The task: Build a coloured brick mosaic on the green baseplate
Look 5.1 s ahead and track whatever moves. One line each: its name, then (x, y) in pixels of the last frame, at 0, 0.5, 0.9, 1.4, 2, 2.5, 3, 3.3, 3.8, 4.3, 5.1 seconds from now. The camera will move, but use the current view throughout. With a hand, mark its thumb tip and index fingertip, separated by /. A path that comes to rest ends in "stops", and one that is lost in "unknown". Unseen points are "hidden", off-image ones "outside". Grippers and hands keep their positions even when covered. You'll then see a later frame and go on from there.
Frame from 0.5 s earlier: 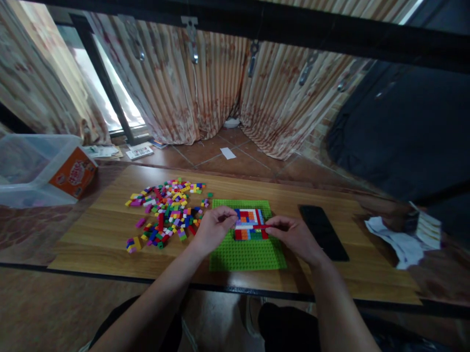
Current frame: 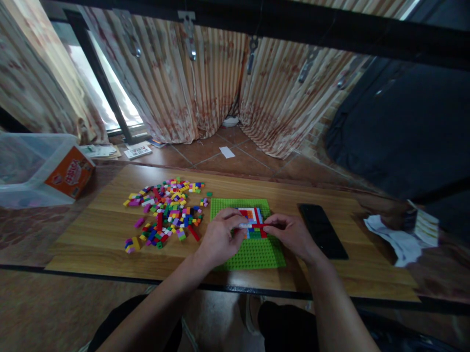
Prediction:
long red brick: (259, 226) (266, 211) (263, 213) (263, 216) (262, 217) (263, 217) (262, 217) (263, 216) (262, 215) (261, 216) (261, 219)
left hand: (244, 229)/(251, 225) (240, 225)/(245, 220) (240, 225)/(245, 223) (238, 225)/(245, 221) (238, 224)/(237, 210) (237, 225)/(237, 211) (237, 225)/(236, 210) (237, 225)/(237, 211) (237, 224)/(237, 209) (223, 213)/(227, 205) (116, 190)/(120, 186)
right hand: (264, 229)/(263, 228) (271, 217)/(271, 218) (267, 219)/(266, 219) (266, 213)/(263, 220) (261, 208)/(262, 221) (260, 207)/(261, 216) (260, 209)/(257, 208) (262, 211)/(258, 210) (260, 218)/(258, 210) (242, 215)/(243, 212) (177, 235)/(178, 231)

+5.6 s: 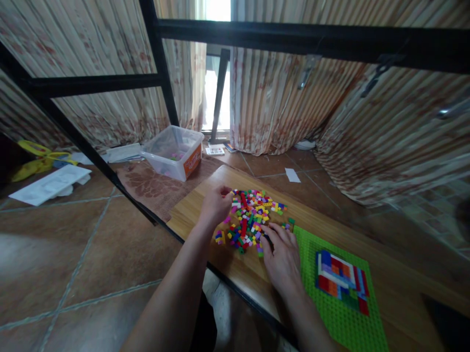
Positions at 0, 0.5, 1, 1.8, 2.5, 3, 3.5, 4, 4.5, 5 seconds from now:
long red brick: hidden hidden hidden (244, 198) (244, 199) (275, 217) (321, 262) (338, 283) (334, 279) (335, 279)
left hand: (233, 195)/(234, 194) (231, 215)/(234, 214) (222, 199)/(224, 192) (235, 212)/(234, 210) (240, 202)/(250, 201) (279, 223)/(280, 221) (329, 269)/(330, 270) (321, 271)/(326, 278) (322, 273)/(324, 278) (330, 273)/(325, 276)
right hand: (264, 237)/(261, 227) (271, 238)/(268, 234) (272, 238)/(268, 235) (276, 239)/(270, 238) (282, 240)/(275, 238) (297, 242)/(289, 234) (338, 269)/(328, 262) (362, 297)/(353, 290) (353, 290)/(346, 286) (350, 288)/(345, 278)

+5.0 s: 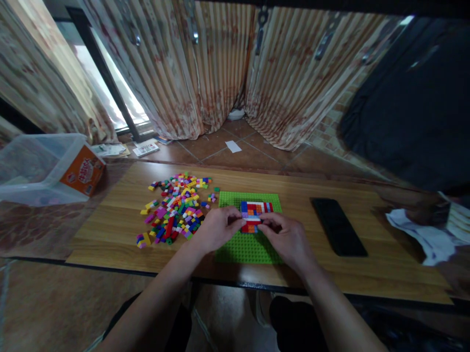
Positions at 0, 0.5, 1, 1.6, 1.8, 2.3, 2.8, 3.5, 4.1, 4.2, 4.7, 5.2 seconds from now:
long red brick: (204, 233) (204, 233) (204, 233) (204, 233) (204, 233) (204, 233) (204, 233) (205, 233) (269, 214) (273, 217) (268, 223) (267, 223)
left hand: (243, 222)/(243, 226) (244, 222)/(243, 224) (244, 221)/(244, 222) (244, 222)/(243, 223) (245, 222)/(243, 222) (244, 221)/(243, 222) (197, 185)/(199, 191) (180, 188)/(181, 193) (213, 199)/(214, 202) (217, 201)/(219, 203) (225, 203)/(226, 205) (224, 204)/(226, 206)
right hand: (260, 225)/(257, 219) (259, 219)/(262, 224) (258, 219)/(262, 225) (258, 219)/(260, 224) (258, 219)/(260, 224) (263, 214)/(264, 221) (232, 222)/(231, 227) (206, 235)/(204, 237) (272, 218)/(269, 216) (278, 221)/(274, 219) (273, 227)/(270, 226) (271, 229)/(269, 226)

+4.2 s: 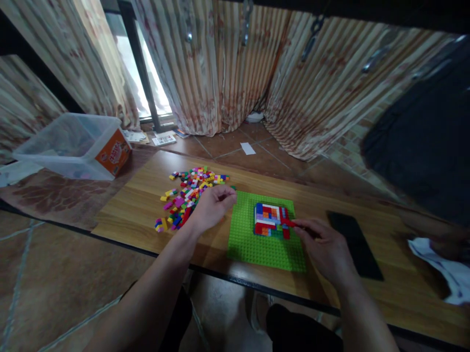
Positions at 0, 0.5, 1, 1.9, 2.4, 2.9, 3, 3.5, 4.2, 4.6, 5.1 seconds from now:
long red brick: (289, 223) (282, 228) (282, 228) (216, 229) (218, 223) stops
small lilac brick: hidden hidden hidden hidden hidden hidden hidden hidden (217, 200) (231, 203) (269, 206)
small yellow brick: hidden hidden hidden hidden hidden hidden hidden hidden (213, 206) (227, 209) (230, 203)
small blue brick: hidden hidden hidden hidden hidden hidden hidden hidden (218, 196) (230, 198) (233, 195)
magenta and yellow brick piece: hidden hidden hidden hidden hidden hidden hidden hidden (213, 195) (225, 197) (228, 193)
left hand: (237, 198)/(238, 200) (244, 201)/(244, 203) (242, 202)/(243, 204) (198, 179)/(198, 182) (182, 199)/(183, 202) (162, 191)/(168, 190) (161, 189)/(167, 188) (166, 188)/(171, 191) (218, 202)/(220, 196) (230, 204)/(232, 198) (235, 200)/(235, 194)
right hand: (295, 227)/(290, 225) (289, 233)/(284, 231) (286, 234)/(282, 231) (223, 232)/(217, 233) (216, 219)/(213, 218) (178, 235)/(174, 224) (166, 238)/(161, 224) (172, 217)/(167, 212) (217, 204)/(221, 199) (231, 205)/(233, 200) (270, 206)/(271, 204)

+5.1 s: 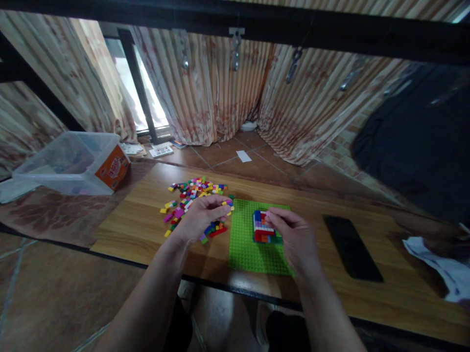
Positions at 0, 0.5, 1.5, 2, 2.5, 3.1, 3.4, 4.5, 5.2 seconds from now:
small lilac brick: (267, 214) (278, 230) (281, 229) (275, 228) (274, 227) hidden hidden hidden hidden
small yellow brick: (229, 213) (235, 217) (236, 218) (238, 219) (247, 226) (261, 221) (262, 222) (286, 226) (279, 231)
small blue brick: (231, 205) (238, 208) (238, 210) (240, 212) (248, 218) (257, 221) (258, 221) (246, 217) (246, 219)
magenta and yellow brick piece: (227, 203) (233, 207) (234, 209) (235, 210) (245, 217) (252, 219) (253, 220) (242, 216) (243, 219)
left hand: (234, 210)/(233, 204) (241, 212)/(240, 210) (242, 215)/(239, 214) (242, 216)/(241, 215) (250, 225)/(251, 219) (260, 225)/(258, 222) (259, 226)/(258, 224) (249, 225)/(246, 220) (250, 227)/(247, 222)
right hand: (268, 214)/(269, 211) (281, 231)/(277, 232) (282, 224)/(283, 226) (275, 224)/(284, 223) (277, 223)/(283, 222) (260, 226)/(259, 222) (259, 227)/(258, 219) (287, 229)/(283, 225) (279, 232)/(278, 230)

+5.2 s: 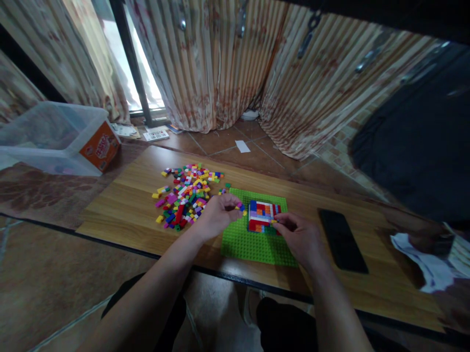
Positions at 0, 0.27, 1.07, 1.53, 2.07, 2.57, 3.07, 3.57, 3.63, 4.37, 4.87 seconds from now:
small blue brick: (242, 208) (242, 208) (242, 210) (246, 210) (258, 214) (286, 212) (279, 221) stops
magenta and yellow brick piece: (238, 207) (239, 207) (239, 209) (243, 209) (252, 213) (246, 209) (245, 208) (245, 207) (245, 208) (245, 210) (253, 213)
left hand: (245, 216)/(242, 211) (245, 216)/(242, 211) (245, 217)/(242, 211) (248, 219)/(247, 214) (257, 221)/(257, 220) (253, 218)/(252, 214) (251, 214)/(249, 212) (250, 213)/(250, 214) (251, 213)/(250, 214) (251, 215)/(252, 215) (256, 220)/(261, 218)
right hand: (274, 222)/(273, 220) (277, 219)/(277, 217) (273, 216)/(281, 208) (275, 214)/(279, 208) (253, 219)/(253, 211) (287, 214)/(284, 210) (282, 222)/(279, 223) (279, 223)/(279, 224) (279, 223)/(279, 224) (277, 215)/(281, 225) (284, 211)/(285, 223)

